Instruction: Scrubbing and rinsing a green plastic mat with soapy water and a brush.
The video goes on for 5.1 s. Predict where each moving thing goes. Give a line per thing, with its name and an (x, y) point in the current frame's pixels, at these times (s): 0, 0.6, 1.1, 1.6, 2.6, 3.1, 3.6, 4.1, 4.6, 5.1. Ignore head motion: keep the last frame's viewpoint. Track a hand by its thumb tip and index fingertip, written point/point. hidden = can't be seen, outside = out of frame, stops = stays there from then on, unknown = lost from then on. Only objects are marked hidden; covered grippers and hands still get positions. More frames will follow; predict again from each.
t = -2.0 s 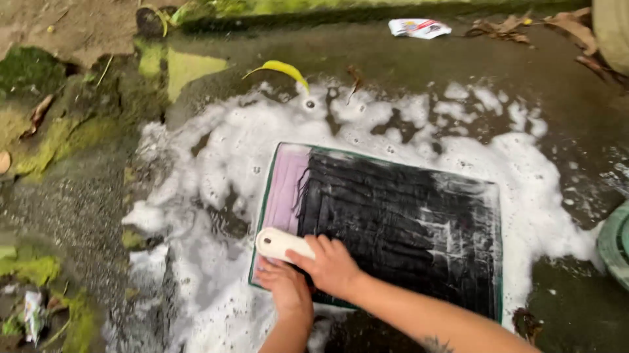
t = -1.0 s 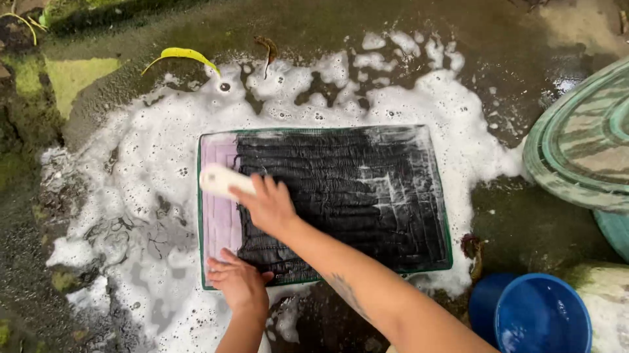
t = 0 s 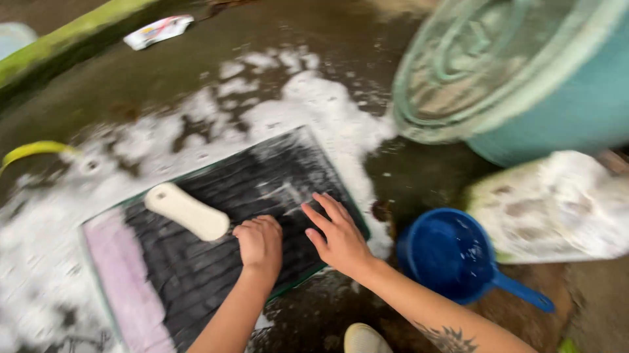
blue plastic water dipper: (450, 256) (450, 256) (450, 256) (450, 256) (450, 256) (450, 256) (450, 256) (450, 256) (469, 270) (419, 231)
left hand: (264, 231)/(255, 217) (423, 250)/(425, 237) (428, 217)/(435, 221) (405, 226)/(412, 227) (441, 228)/(428, 234) (410, 235)/(405, 229) (402, 230)/(412, 231) (439, 240)/(443, 247) (432, 257)/(429, 242) (262, 251)/(250, 230)
right hand: (308, 230)/(304, 203) (438, 238)/(441, 224) (420, 222)/(420, 227) (421, 221)/(415, 225) (433, 220)/(424, 222) (416, 226)/(411, 233) (441, 228)/(431, 230) (432, 233)/(430, 239) (496, 279)/(519, 283) (465, 261)/(468, 269)

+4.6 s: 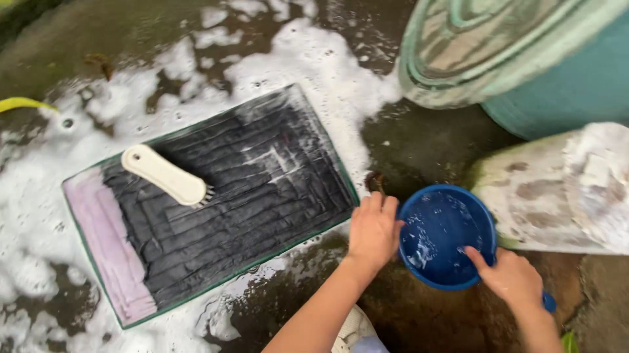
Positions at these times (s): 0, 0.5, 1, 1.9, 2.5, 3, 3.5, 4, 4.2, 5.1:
white scrub brush: (166, 176) (166, 176) (174, 165) (223, 160) (27, 337) (28, 352) (33, 323) (64, 291) (84, 277) (198, 195)
blue plastic water dipper: (446, 237) (387, 198) (315, 113) (249, 133) (41, 248) outside outside (2, 218) (111, 202) (296, 148)
left hand: (397, 224)/(396, 207) (218, 209)/(202, 186) (183, 198)/(152, 172) (220, 211)/(212, 186) outside outside outside (46, 333)/outside (69, 321)/(11, 322) (206, 243)/(165, 223)
right hand: (471, 249)/(496, 253) (438, 229)/(441, 237) (365, 144)/(367, 150) (311, 174)/(312, 174) (122, 264)/(132, 249) (23, 245)/(22, 223) (17, 216)/(11, 200) (87, 258)/(73, 242) (174, 251)/(167, 236) (299, 232)/(313, 220)

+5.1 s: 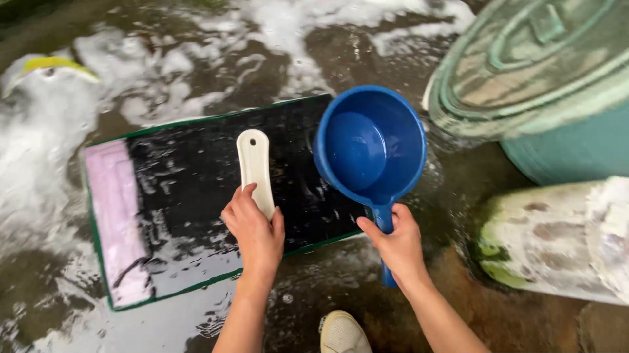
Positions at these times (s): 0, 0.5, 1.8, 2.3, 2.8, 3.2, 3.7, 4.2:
green-edged mat with black and Mickey Mouse sides: (224, 199) (224, 199) (224, 199) (224, 199) (224, 199) (224, 199) (244, 199) (233, 191)
white scrub brush: (255, 175) (284, 175) (337, 203) (186, 222) (196, 208) (184, 200) (190, 204) (241, 223)
blue plastic water dipper: (371, 145) hidden (448, 222) stops
left hand: (277, 212)/(251, 183) (299, 211)/(281, 183) (345, 245)/(333, 213) (217, 254)/(185, 233) (202, 297)/(168, 250) (153, 287)/(157, 264) (139, 304)/(139, 292) (126, 263)/(117, 247)

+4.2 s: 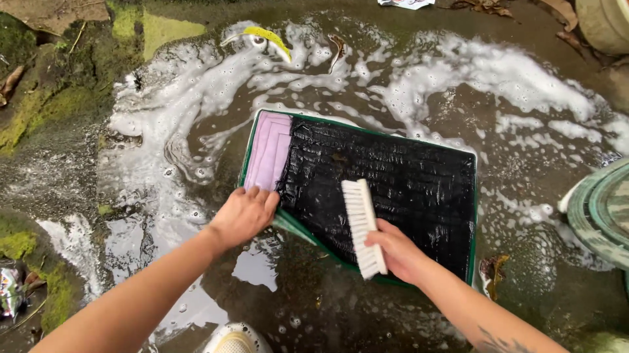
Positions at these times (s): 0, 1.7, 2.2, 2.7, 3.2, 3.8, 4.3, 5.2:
green-edged mat with black and Mickey Mouse sides: (362, 196) (401, 165) (348, 186) (350, 184) (365, 177) stops
white scrub brush: (364, 228) hidden (460, 136) (406, 129) (408, 177) (347, 178) (358, 181) (448, 201)
left hand: (270, 215)/(269, 199) (253, 70)/(242, 70) (266, 128)/(255, 119) (279, 117)/(284, 104) (331, 196)/(323, 171) (341, 206)/(323, 172) (360, 213)/(342, 164) outside

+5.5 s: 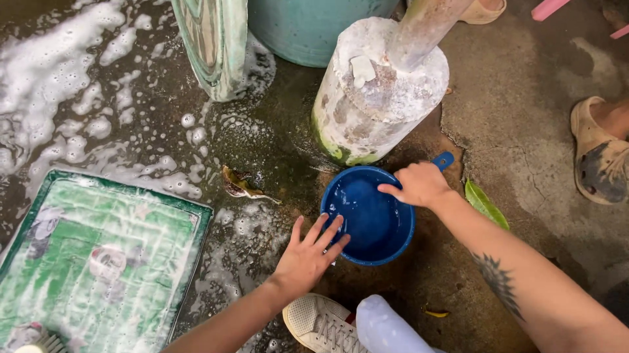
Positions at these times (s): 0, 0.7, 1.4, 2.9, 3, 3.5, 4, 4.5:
white scrub brush: (34, 341) (34, 341) outside outside outside outside outside outside
blue plastic water dipper: (368, 215) (298, 215) (155, 228) (143, 191) (153, 193) (139, 261) outside outside
left hand: (321, 262)/(347, 235) (225, 255)/(242, 239) outside outside outside outside outside outside
right hand: (379, 189)/(402, 183) (321, 196)/(351, 206) (209, 228)/(223, 231) (210, 192)/(214, 194) (220, 193)/(225, 195) (210, 257)/(213, 256) outside outside

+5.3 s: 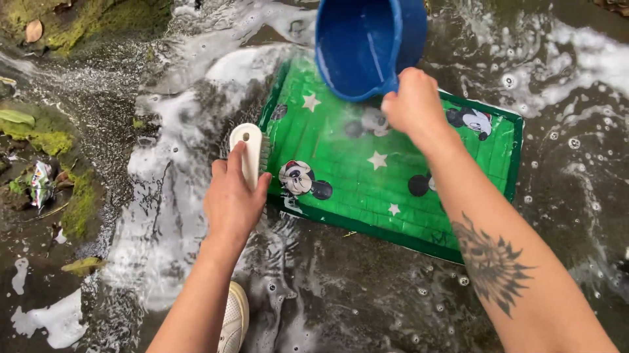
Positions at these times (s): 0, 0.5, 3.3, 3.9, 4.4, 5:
white scrub brush: (248, 162) (261, 161) (406, 213) outside (501, 243) (400, 196)
blue plastic water dipper: (370, 41) (491, 84) hidden outside outside hidden
left hand: (267, 178)/(239, 144) (279, 177)/(253, 141) (415, 240)/(406, 190) outside/(578, 345) (501, 297)/(498, 238) (287, 221)/(300, 200)
right hand: (395, 96)/(404, 93) (498, 148)/(511, 134) outside outside (499, 240)/(506, 223) (373, 212)/(414, 180)

